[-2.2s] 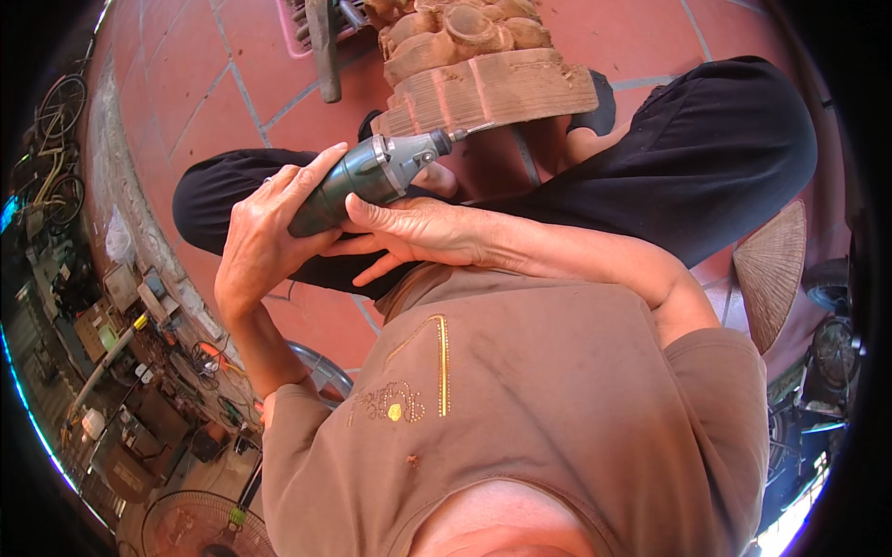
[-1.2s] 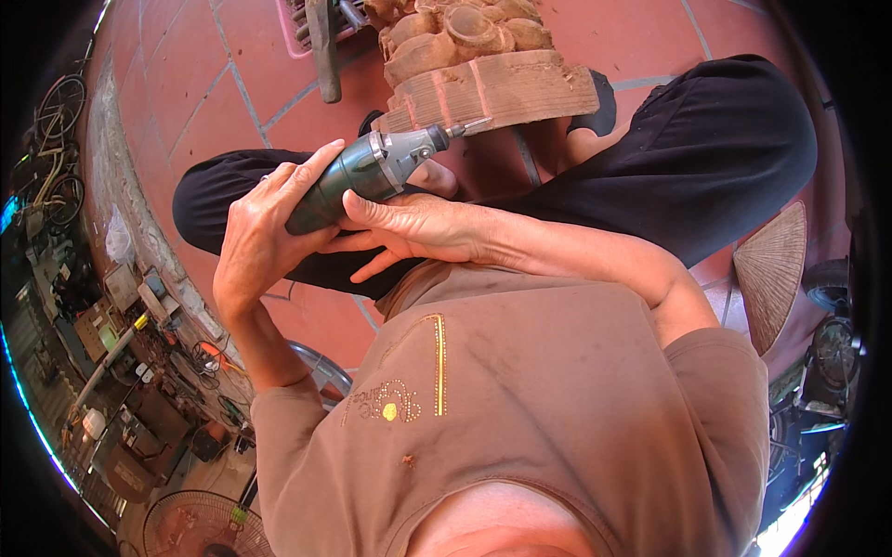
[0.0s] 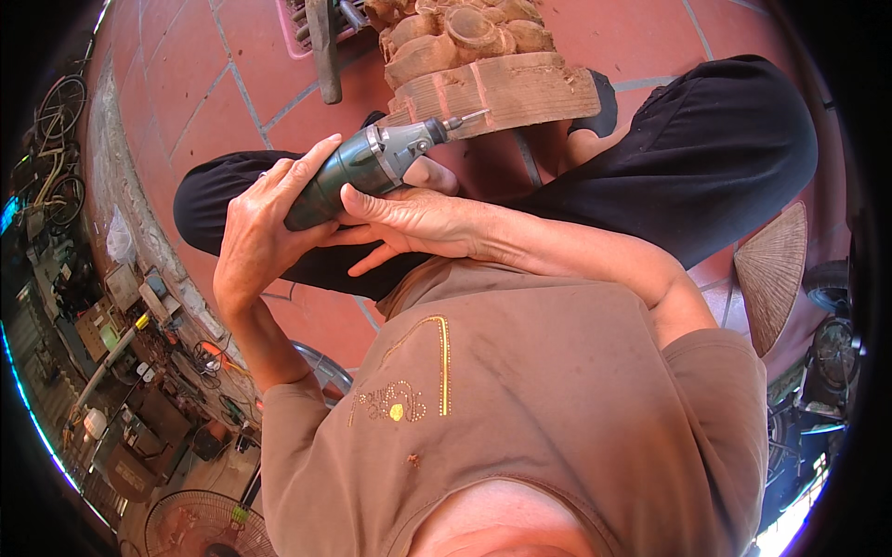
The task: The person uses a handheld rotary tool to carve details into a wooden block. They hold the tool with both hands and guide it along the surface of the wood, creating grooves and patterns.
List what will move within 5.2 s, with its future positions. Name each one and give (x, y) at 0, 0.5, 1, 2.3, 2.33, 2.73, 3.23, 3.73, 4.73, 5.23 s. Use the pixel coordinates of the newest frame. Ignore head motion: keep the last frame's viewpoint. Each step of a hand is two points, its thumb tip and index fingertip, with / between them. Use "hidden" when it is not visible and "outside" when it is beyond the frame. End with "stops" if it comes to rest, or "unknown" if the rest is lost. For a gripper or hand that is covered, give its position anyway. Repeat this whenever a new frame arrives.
green and silver rotary tool: (362, 164) (363, 159) (365, 160) (360, 154) (358, 154) (361, 164) (361, 157) (352, 143) (354, 150) (359, 171)
left hand: (327, 223)/(336, 133) (334, 220)/(336, 129) (334, 220)/(339, 129) (332, 215)/(331, 126) (331, 214)/(330, 126) (326, 223)/(333, 132) (329, 217)/(333, 125) (326, 204)/(324, 114) (326, 210)/(328, 120) (322, 228)/(332, 137)

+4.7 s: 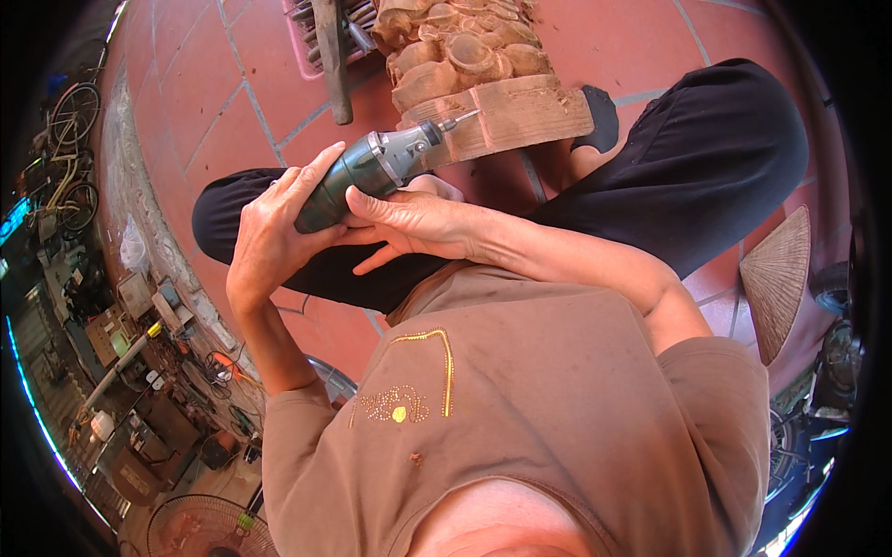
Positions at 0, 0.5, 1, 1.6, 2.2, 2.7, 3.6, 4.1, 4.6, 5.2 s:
green and silver rotary tool: (365, 170) (370, 190) (365, 171) (362, 157) (364, 161) (368, 179) (371, 182) (364, 161) (363, 162) (371, 186)
right hand: (350, 190)/(322, 210) (354, 206)/(323, 229) (348, 191)/(319, 215) (345, 173)/(322, 199) (349, 178)/(322, 202) (351, 200)/(321, 222) (356, 200)/(324, 220) (347, 180)/(324, 200) (348, 180)/(325, 202) (355, 205)/(326, 226)

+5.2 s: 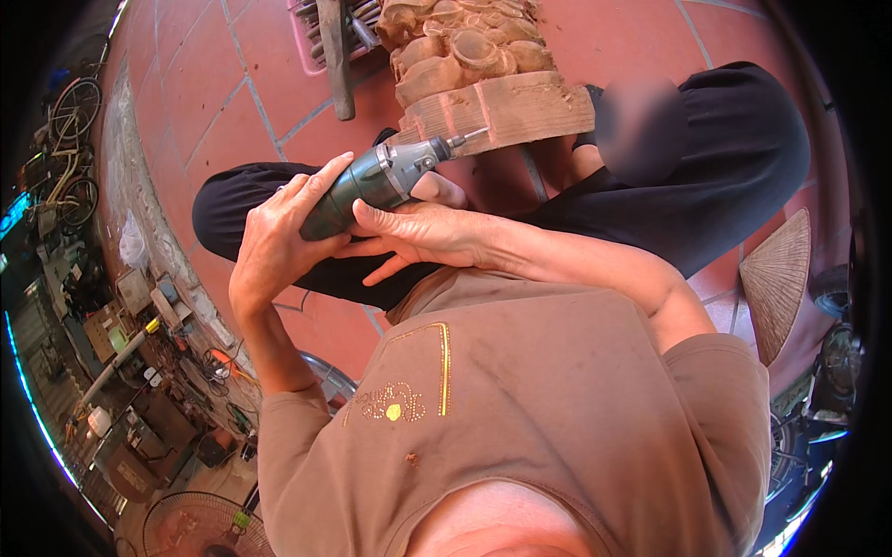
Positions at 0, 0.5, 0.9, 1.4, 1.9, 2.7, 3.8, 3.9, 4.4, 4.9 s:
green and silver rotary tool: (374, 181) (374, 177) (370, 168) (388, 171) (393, 172) (400, 170) (401, 166) stops
left hand: (339, 237)/(348, 151) (343, 232)/(348, 148) (343, 226)/(342, 140) (348, 228)/(361, 138) (352, 225)/(370, 137) (358, 219)/(378, 134) unknown
right hand: (357, 199)/(327, 221) (359, 195)/(328, 217) (352, 192)/(325, 214) (375, 193)/(333, 203) (380, 194)/(337, 203) (388, 188)/(341, 202) (389, 190)/(344, 190) (387, 190)/(343, 191) (387, 185)/(344, 188) (386, 182)/(344, 189)

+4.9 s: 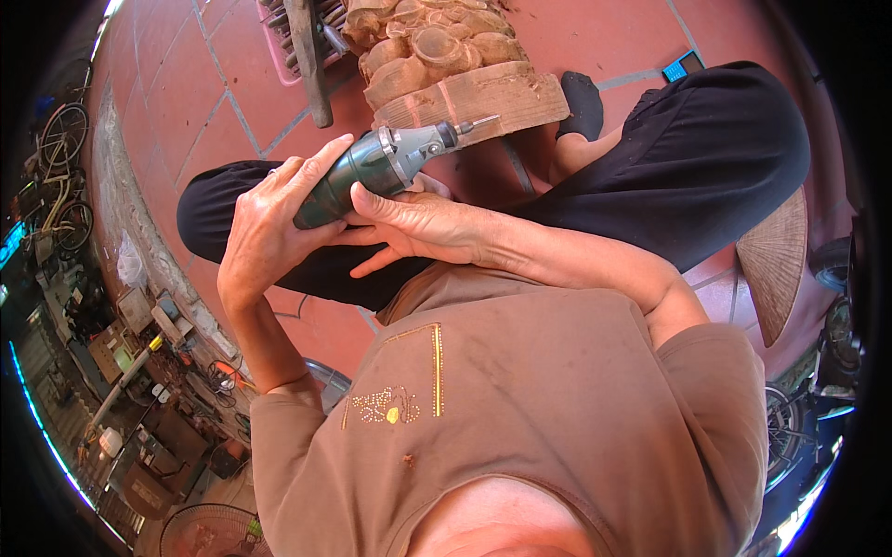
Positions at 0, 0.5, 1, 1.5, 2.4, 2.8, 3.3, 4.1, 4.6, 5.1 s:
green and silver rotary tool: (372, 166) (371, 158) (367, 156) (362, 153) (359, 149) (360, 152) (360, 160) (358, 174) stops
left hand: (338, 224)/(347, 132) (338, 218)/(344, 125) (337, 215)/(342, 123) (335, 210)/(336, 121) (332, 208)/(332, 120) (333, 209)/(335, 121) (330, 218)/(334, 129) (325, 229)/(333, 142) stops
right hand: (355, 188)/(321, 198) (353, 180)/(320, 190) (350, 176)/(317, 196) (345, 169)/(314, 193) unknown

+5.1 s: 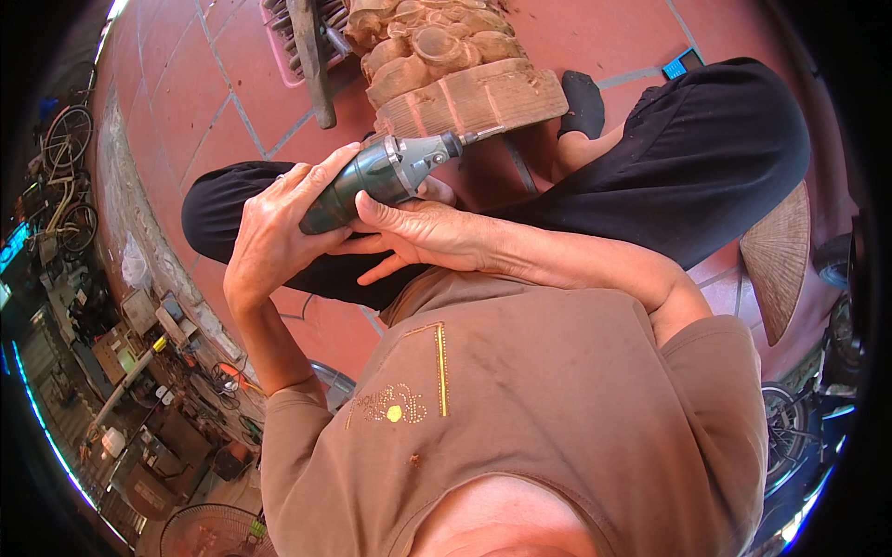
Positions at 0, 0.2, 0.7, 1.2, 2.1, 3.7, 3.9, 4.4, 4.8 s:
green and silver rotary tool: (378, 174) (377, 172) (374, 166) (369, 160) (364, 153) (361, 170) (362, 166) (365, 176) (365, 174)
left hand: (341, 228)/(351, 142) (340, 228)/(352, 141) (341, 225)/(348, 132) (340, 218)/(343, 127) (339, 213)/(337, 125) (336, 228)/(336, 140) stops
right hand: (361, 194)/(325, 206) (361, 194)/(326, 204) (356, 187)/(325, 194) (352, 176)/(321, 196) (348, 169)/(318, 196) (343, 186)/(316, 207) (343, 185)/(316, 203) (349, 193)/(317, 210) (347, 194)/(316, 204)

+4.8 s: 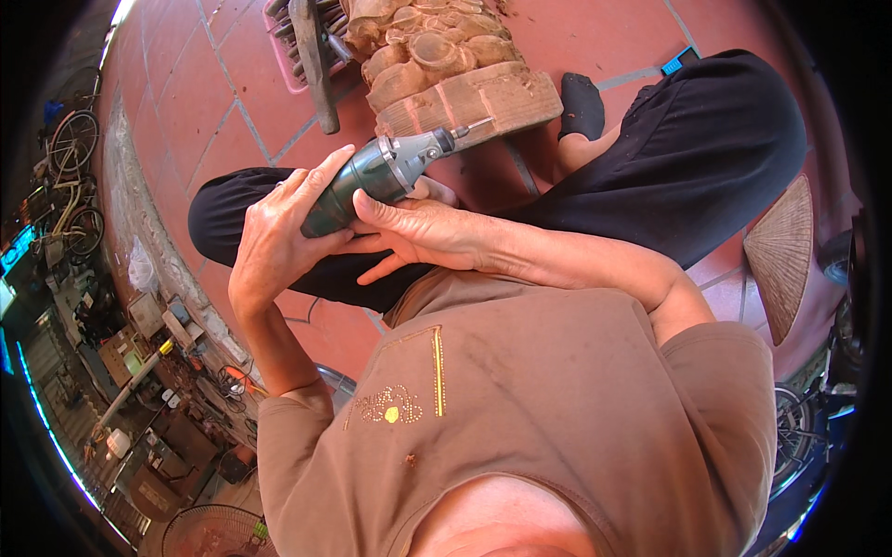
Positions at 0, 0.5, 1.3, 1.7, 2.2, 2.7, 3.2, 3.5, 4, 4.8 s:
green and silver rotary tool: (374, 175) (370, 163) (372, 173) (376, 178) (377, 176) (374, 170) (369, 163) (366, 158) (367, 164) (370, 179)
right hand: (356, 195)/(324, 206) (353, 176)/(326, 202) (354, 190)/(323, 208) (358, 195)/(326, 213) (362, 193)/(327, 210) (358, 187)/(326, 203) (351, 176)/(323, 201) (347, 171)/(322, 198) (348, 179)/(322, 206) (353, 197)/(320, 214)

